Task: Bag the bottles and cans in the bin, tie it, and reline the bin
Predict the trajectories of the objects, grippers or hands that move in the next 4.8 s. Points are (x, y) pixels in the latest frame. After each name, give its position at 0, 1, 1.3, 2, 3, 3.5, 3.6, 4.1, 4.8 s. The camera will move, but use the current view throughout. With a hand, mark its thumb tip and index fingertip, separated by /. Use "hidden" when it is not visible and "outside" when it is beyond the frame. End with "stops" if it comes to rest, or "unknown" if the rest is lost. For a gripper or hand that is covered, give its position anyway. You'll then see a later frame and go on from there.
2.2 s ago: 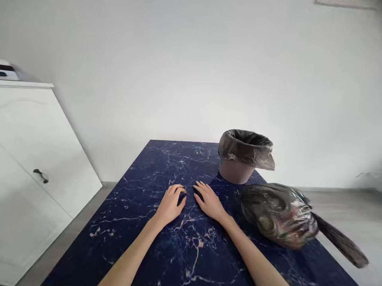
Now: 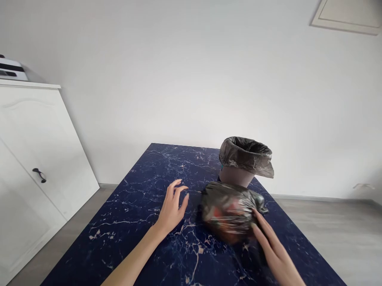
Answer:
black plastic bag: (230, 212) (201, 197) (200, 194) (201, 191) (198, 189) (202, 192) (203, 191) (201, 193) (198, 204)
left hand: (186, 197)/(188, 190) (187, 198)/(192, 197) (189, 200)/(194, 202) (196, 207)/(197, 193) (195, 210)/(196, 200) (195, 206)/(189, 205) (192, 201)/(186, 203) (185, 200)/(185, 198) (151, 208)/(153, 216)
right hand: (254, 227)/(253, 209) (212, 214)/(209, 203) (205, 208)/(205, 207) (212, 200)/(213, 202) (210, 205)/(211, 206) (230, 193)/(230, 196) (235, 193)/(233, 195) (221, 200)/(227, 188) (229, 221)/(229, 214)

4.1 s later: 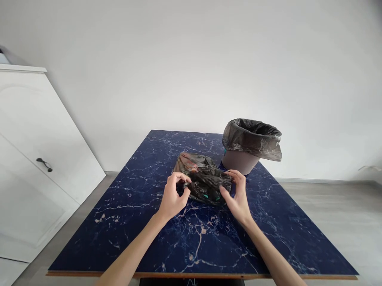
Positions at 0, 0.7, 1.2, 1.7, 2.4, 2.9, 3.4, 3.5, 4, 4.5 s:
black plastic bag: (202, 178) (197, 189) (196, 198) (190, 200) (189, 205) (189, 199) (188, 201) (187, 201) (191, 200) (194, 201)
left hand: (185, 185)/(185, 183) (150, 193)/(153, 201) (195, 234)/(202, 237) (178, 223)/(182, 210) (183, 209)/(179, 189) (170, 189)/(166, 170) (180, 222)/(187, 207) (186, 220)/(192, 206) (178, 219)/(187, 212) (186, 241)/(192, 219)
right hand: (223, 184)/(229, 172) (231, 204)/(231, 198) (235, 219)/(234, 208) (223, 232)/(220, 222) (224, 178)/(224, 172) (220, 179)/(222, 179) (220, 179)/(222, 180) (220, 179)/(222, 180) (223, 175)/(226, 178) (229, 172)/(231, 174)

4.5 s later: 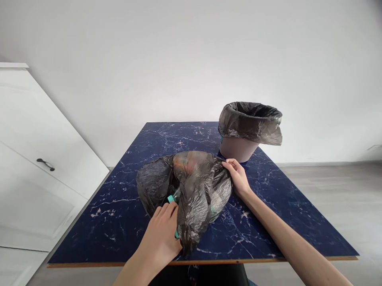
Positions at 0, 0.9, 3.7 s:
black plastic bag: (188, 193) (195, 181) (196, 187)
clear plastic bottle with teal cap: (190, 213) hidden (116, 156)
right hand: (223, 162)/(226, 164) (240, 158)/(239, 160) (239, 161)/(240, 159)

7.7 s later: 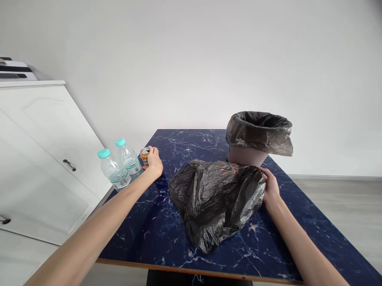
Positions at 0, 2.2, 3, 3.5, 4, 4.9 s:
black plastic bag: (216, 200) (222, 194) hidden hidden (219, 210) (202, 230)
orange soda can: hidden (218, 167) (169, 166) (145, 165) (149, 168) (149, 168)

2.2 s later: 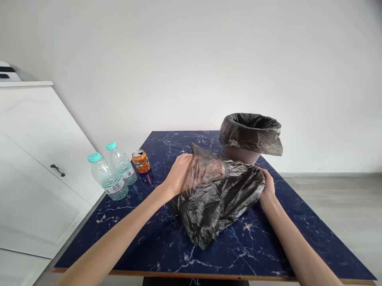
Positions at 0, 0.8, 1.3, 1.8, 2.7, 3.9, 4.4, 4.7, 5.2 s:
black plastic bag: (218, 195) hidden hidden (214, 211) (198, 233) (191, 230) (192, 232) (194, 235) (204, 222)
orange soda can: (212, 169) (163, 169) (139, 169) (143, 172) stops
left hand: (204, 174)/(202, 161) (151, 177)/(158, 170) (164, 176)/(169, 166) (193, 193)/(185, 176) (186, 218)/(185, 199) (202, 255)/(205, 218) (154, 245)/(165, 222) (143, 279)/(161, 250) (162, 201)/(160, 192)

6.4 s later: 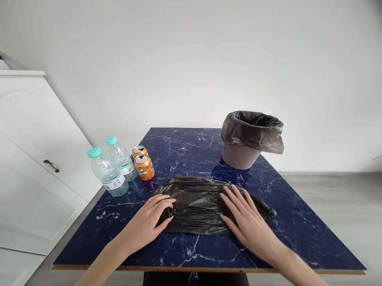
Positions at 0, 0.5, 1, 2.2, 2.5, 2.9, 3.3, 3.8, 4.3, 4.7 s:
black plastic bag: (206, 206) (207, 228) (243, 225) (265, 204) (269, 207) (275, 204) (282, 203) (274, 205) stops
small mauve bin with black liner: (247, 140) (247, 140) (247, 140) (247, 140) (247, 140) (247, 140) (247, 140) (244, 141) (236, 143) (207, 168)
left hand: (171, 217)/(176, 207) (170, 262)/(180, 247) (214, 221)/(214, 203) (199, 179)/(201, 175) (200, 183)/(202, 179) (199, 183)/(202, 181) (199, 185)/(201, 183) (197, 184)/(201, 184) (194, 177)/(196, 177) (168, 163)/(174, 156)
right hand: (223, 217)/(219, 192) outside/(188, 247) (254, 230)/(241, 218) (246, 194)/(259, 186) (250, 199)/(250, 184) (261, 194)/(264, 181) (253, 192)/(251, 180) (252, 135)/(254, 122) (238, 133)/(240, 134) (230, 170)/(225, 163)

